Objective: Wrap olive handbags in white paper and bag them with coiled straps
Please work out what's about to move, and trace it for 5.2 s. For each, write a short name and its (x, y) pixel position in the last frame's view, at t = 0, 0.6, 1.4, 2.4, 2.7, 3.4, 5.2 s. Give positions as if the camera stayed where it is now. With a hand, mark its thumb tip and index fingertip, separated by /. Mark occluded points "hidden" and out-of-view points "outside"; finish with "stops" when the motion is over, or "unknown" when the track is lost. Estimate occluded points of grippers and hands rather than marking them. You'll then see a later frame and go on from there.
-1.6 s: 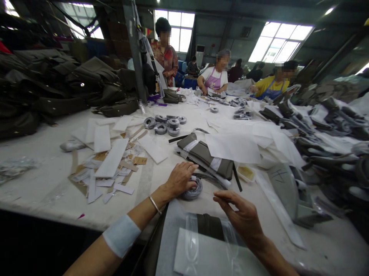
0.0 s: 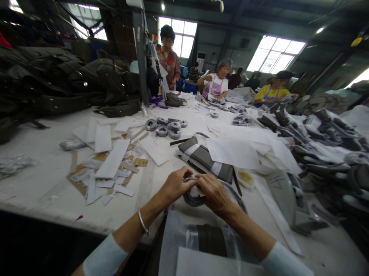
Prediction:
coiled gray strap: (194, 193) (194, 195) (197, 197) (198, 198) (199, 198) (198, 200) hidden
narrow paper strip: (193, 179) (194, 173) (202, 187) (201, 188) (203, 197) (201, 190) hidden
left hand: (194, 180)/(192, 176) (197, 175)/(191, 180) (202, 186)/(200, 191) (201, 193)/(198, 188) (203, 198)/(199, 192) (199, 192)/(198, 187) unknown
right hand: (201, 185)/(196, 185) (202, 189)/(193, 182) (201, 197)/(204, 190) (205, 187)/(202, 188) (203, 192)/(205, 191) (208, 196)/(200, 193) (319, 231)/(313, 231)

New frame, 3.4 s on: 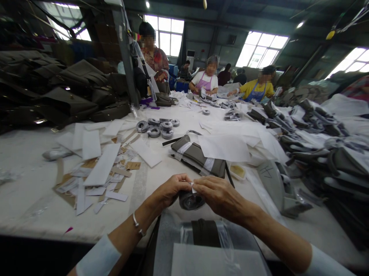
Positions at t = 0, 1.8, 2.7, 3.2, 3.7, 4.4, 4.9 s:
olive handbag in white wrapping: (205, 245) (205, 245) (205, 245) (205, 245) (205, 245) (210, 265) (206, 257)
coiled gray strap: (191, 198) hidden (194, 185) (190, 189) (194, 191) stops
narrow paper strip: (193, 188) hidden (195, 179) (195, 181) stops
right hand: (199, 193)/(191, 191) (303, 214)/(299, 215) (196, 184)/(199, 195) (195, 177)/(187, 171) (219, 185)/(217, 179) outside/(255, 272) outside/(257, 242)

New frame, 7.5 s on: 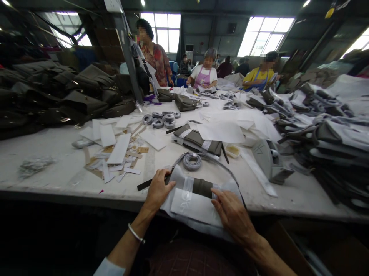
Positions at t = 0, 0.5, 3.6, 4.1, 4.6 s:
olive handbag in white wrapping: (199, 202) (200, 205) outside hidden hidden
right hand: (214, 200)/(211, 190) (220, 208)/(215, 201) outside unknown

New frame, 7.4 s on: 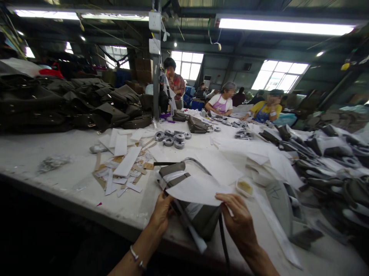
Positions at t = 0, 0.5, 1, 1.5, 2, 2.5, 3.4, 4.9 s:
olive handbag with white bands: (190, 202) (194, 197) (186, 157) (196, 208) (193, 212) (191, 215) (193, 219) (180, 206)
white wrapping paper sheet: (200, 188) (268, 162) (243, 177) (237, 184) (237, 184) (237, 184) (237, 184) hidden
left hand: (177, 190)/(171, 187) (183, 188)/(177, 181) (178, 179)/(169, 155) (192, 239)/(202, 226) (182, 228)/(181, 206) (185, 220)/(183, 203) (169, 181)/(173, 176) (156, 180)/(157, 180)
right hand: (224, 203)/(217, 199) (286, 169)/(289, 158) (267, 198)/(262, 190) (257, 188)/(254, 180) (208, 228)/(205, 206) (204, 203)/(202, 192) (206, 191)/(204, 187) (171, 178)/(168, 178)

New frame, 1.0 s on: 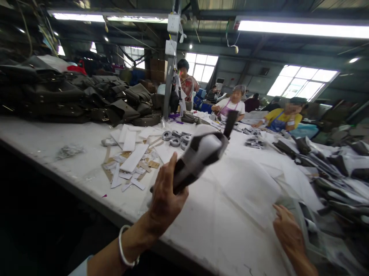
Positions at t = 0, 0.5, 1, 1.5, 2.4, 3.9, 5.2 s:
olive handbag with white bands: (193, 161) (198, 215) (195, 218) (193, 221) (193, 225) (181, 210) (182, 201)
white wrapping paper sheet: (251, 188) (244, 196) (244, 196) (244, 196) (244, 196) hidden hidden
left hand: (182, 182)/(175, 157) (192, 247)/(202, 235) (182, 233)/(182, 210) (186, 225)/(185, 208) (173, 182)/(177, 178) (159, 179)/(160, 179) (154, 153)/(157, 148)
right hand: (277, 216)/(272, 205) (268, 204)/(264, 194) (209, 237)/(208, 214) (206, 211)/(205, 199) (210, 199)/(209, 194) (174, 179)/(172, 179) (175, 178)/(171, 179)

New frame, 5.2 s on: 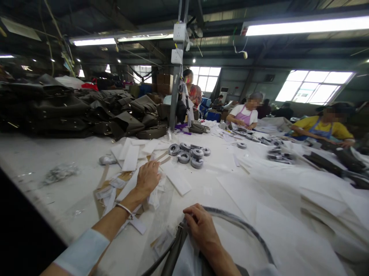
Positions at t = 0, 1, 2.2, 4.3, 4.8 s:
olive handbag with white bands: (202, 262) (232, 242) (224, 264) stops
coiled gray strap: (197, 163) (197, 174) (202, 209) hidden (208, 209)
narrow paper strip: hidden hidden hidden (236, 160) (226, 173)
left hand: (160, 174)/(162, 167) (199, 175)/(200, 166) (199, 200)/(208, 194) unknown
right hand: (188, 215)/(182, 215) (190, 204)/(188, 203) (203, 197)/(203, 199) (238, 162)/(239, 162) (233, 183)/(238, 188)

